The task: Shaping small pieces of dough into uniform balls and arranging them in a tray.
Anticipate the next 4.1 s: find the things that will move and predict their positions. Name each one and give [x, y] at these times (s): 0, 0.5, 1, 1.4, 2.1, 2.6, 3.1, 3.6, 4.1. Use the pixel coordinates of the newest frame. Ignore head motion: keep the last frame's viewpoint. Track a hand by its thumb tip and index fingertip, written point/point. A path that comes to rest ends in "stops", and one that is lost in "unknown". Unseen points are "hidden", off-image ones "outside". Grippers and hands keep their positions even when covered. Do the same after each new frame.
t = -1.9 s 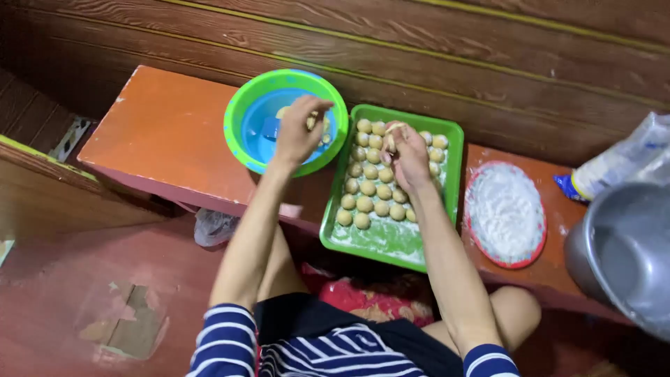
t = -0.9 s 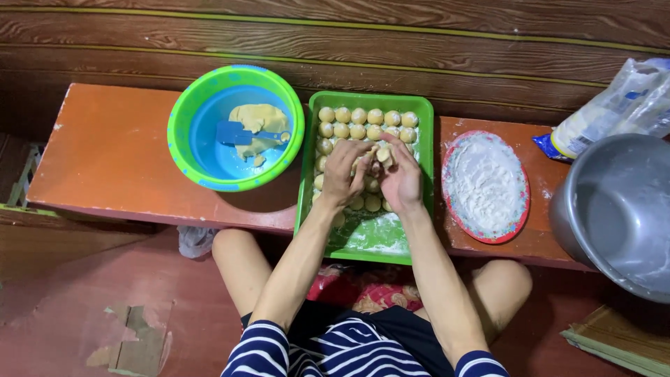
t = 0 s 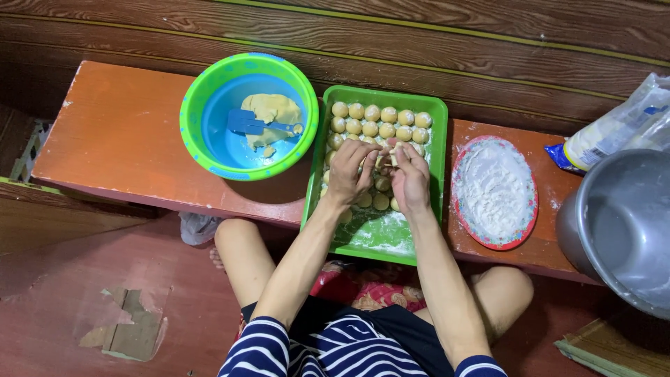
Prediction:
small piece of pale dough: [397, 155] [398, 155] [397, 163] [396, 153] [393, 158] [387, 159] [363, 156] [373, 158] [365, 146]
left hand: [375, 151]/[383, 148] [377, 154]/[385, 151] [374, 152]/[380, 147] [374, 153]/[380, 148] [390, 165]/[382, 136] [393, 174]/[391, 145] [363, 152]/[369, 155] [374, 161]/[381, 158] [361, 149]/[361, 120]
right hand: [397, 147]/[390, 139] [407, 150]/[391, 154] [391, 160]/[389, 149] [390, 154]/[394, 137] [386, 156]/[383, 162] [398, 152]/[377, 155] [385, 148]/[374, 149] [400, 149]/[388, 148] [404, 150]/[392, 148]

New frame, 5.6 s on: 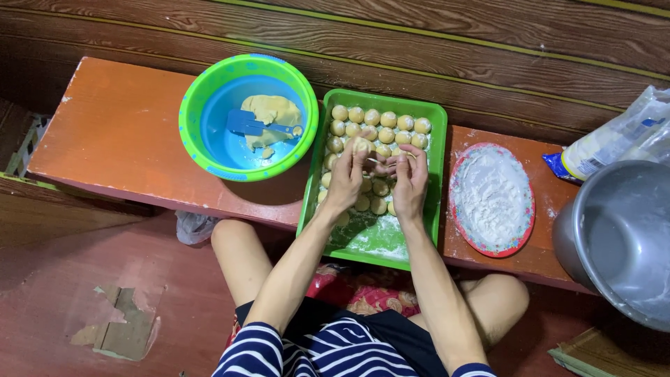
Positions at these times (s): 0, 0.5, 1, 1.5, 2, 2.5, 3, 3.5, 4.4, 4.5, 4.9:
small piece of pale dough: [361, 147] [361, 151] [363, 155] [354, 148] [343, 147] [351, 146] [354, 154] [352, 152] [341, 146] [346, 148] [384, 161]
left hand: [361, 148]/[371, 131] [354, 139]/[370, 139] [354, 142]/[371, 137] [372, 155]/[358, 127] [338, 138]/[351, 145] [346, 140]/[365, 141] [355, 146]/[365, 141] [347, 141]/[362, 147] [355, 139]/[358, 157] [348, 137]/[366, 138] [386, 183]/[395, 141]
right hand: [401, 156]/[399, 146] [405, 156]/[402, 148] [402, 158]/[400, 151] [401, 158]/[399, 150] [400, 158]/[397, 152] [399, 158]/[396, 153] [399, 158]/[395, 153] [400, 158]/[397, 153] [400, 158]/[396, 153] [400, 158]/[396, 153] [386, 157]/[376, 148]

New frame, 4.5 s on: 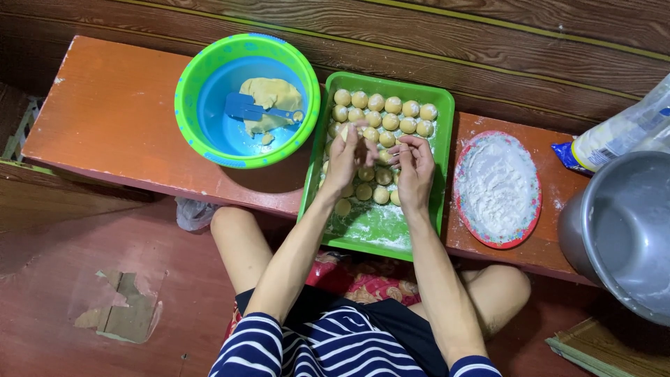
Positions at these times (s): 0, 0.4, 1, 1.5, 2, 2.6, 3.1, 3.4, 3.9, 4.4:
small piece of pale dough: [349, 134] [388, 148] [392, 152] [398, 135] [423, 135] [416, 135] [396, 136] [413, 136] [392, 144] [381, 149]
left hand: [351, 123]/[369, 124] [390, 172]/[400, 128] [328, 128]/[379, 114] [353, 140]/[377, 114] [338, 130]/[382, 114] [326, 123]/[393, 124] [360, 131]/[405, 130] [341, 123]/[380, 124] [369, 137]/[372, 132] [385, 145]/[370, 134]
right hand: [405, 146]/[401, 141] [390, 145]/[380, 135] [405, 145]/[392, 131] [401, 154]/[406, 129] [418, 141]/[434, 117] [409, 148]/[422, 121] [394, 146]/[400, 125] [399, 151]/[426, 124] [377, 155]/[399, 131] [385, 148]/[375, 136]

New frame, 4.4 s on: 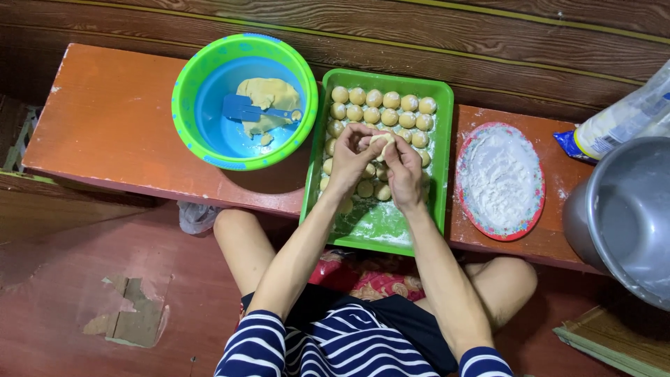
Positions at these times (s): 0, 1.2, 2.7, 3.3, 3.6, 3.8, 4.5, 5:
small piece of pale dough: [382, 145] [383, 144] [403, 144] [407, 149] [398, 154] [403, 156] [399, 154] [393, 160]
left hand: [386, 140]/[370, 130] [393, 151]/[396, 126] [383, 141]/[381, 119] [378, 140]/[381, 130] [376, 139]/[383, 132] [376, 138]/[385, 133] [382, 146]/[386, 131] [402, 172]/[404, 144]
right hand: [386, 143]/[376, 131] [419, 137]/[380, 144] [396, 145]/[406, 122] [397, 145]/[400, 126] [382, 150]/[380, 147] [393, 148]/[403, 121] [387, 153]/[401, 121] [410, 140]/[395, 116]

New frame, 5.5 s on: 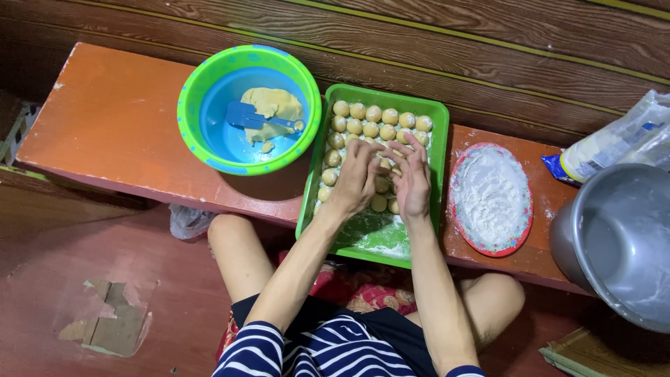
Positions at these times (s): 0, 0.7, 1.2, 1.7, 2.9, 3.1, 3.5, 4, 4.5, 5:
small piece of pale dough: [377, 164] [370, 158] [367, 164] [400, 189] hidden hidden hidden [379, 218] [376, 168] [384, 174]
left hand: [375, 158]/[383, 147] [380, 162]/[378, 145] [381, 158]/[377, 170] [405, 173]/[418, 143] [371, 170]/[393, 133] [372, 196]/[367, 168] [375, 201]/[400, 169] [381, 185]/[395, 166] [364, 147]/[373, 128] [386, 178]/[386, 161]
right hand: [420, 151]/[407, 133] [410, 152]/[394, 146] [407, 153]/[392, 148] [418, 160]/[425, 129] [364, 253]/[369, 176] [381, 201]/[385, 144] [407, 201]/[406, 137] [401, 178]/[409, 147] [370, 175]/[376, 158] [377, 177]/[388, 157]

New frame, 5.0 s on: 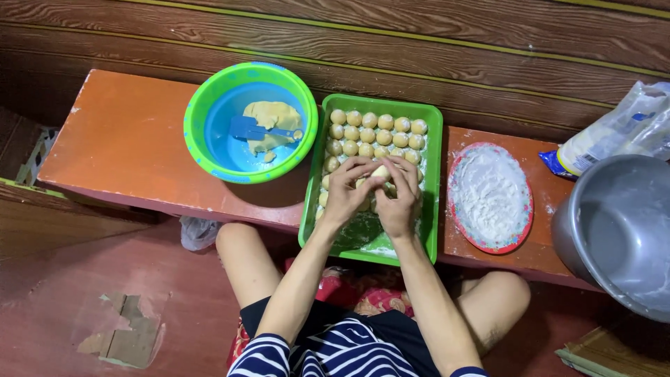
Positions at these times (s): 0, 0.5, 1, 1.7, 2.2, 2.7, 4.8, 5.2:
small piece of pale dough: [381, 174] [379, 176] [381, 174] [381, 178] [398, 173] [388, 184] [357, 183] [357, 182]
left hand: [384, 177]/[382, 161] [376, 169]/[375, 161] [373, 171]/[378, 157] [373, 167]/[375, 162] [349, 153]/[345, 144] [286, 130]/[266, 114] [367, 179]/[367, 175] [369, 181]/[363, 166]
right hand: [376, 178]/[384, 158] [371, 180]/[378, 163] [373, 180]/[386, 164] [369, 179]/[379, 162] [393, 174]/[397, 163] [383, 178]/[384, 165] unknown

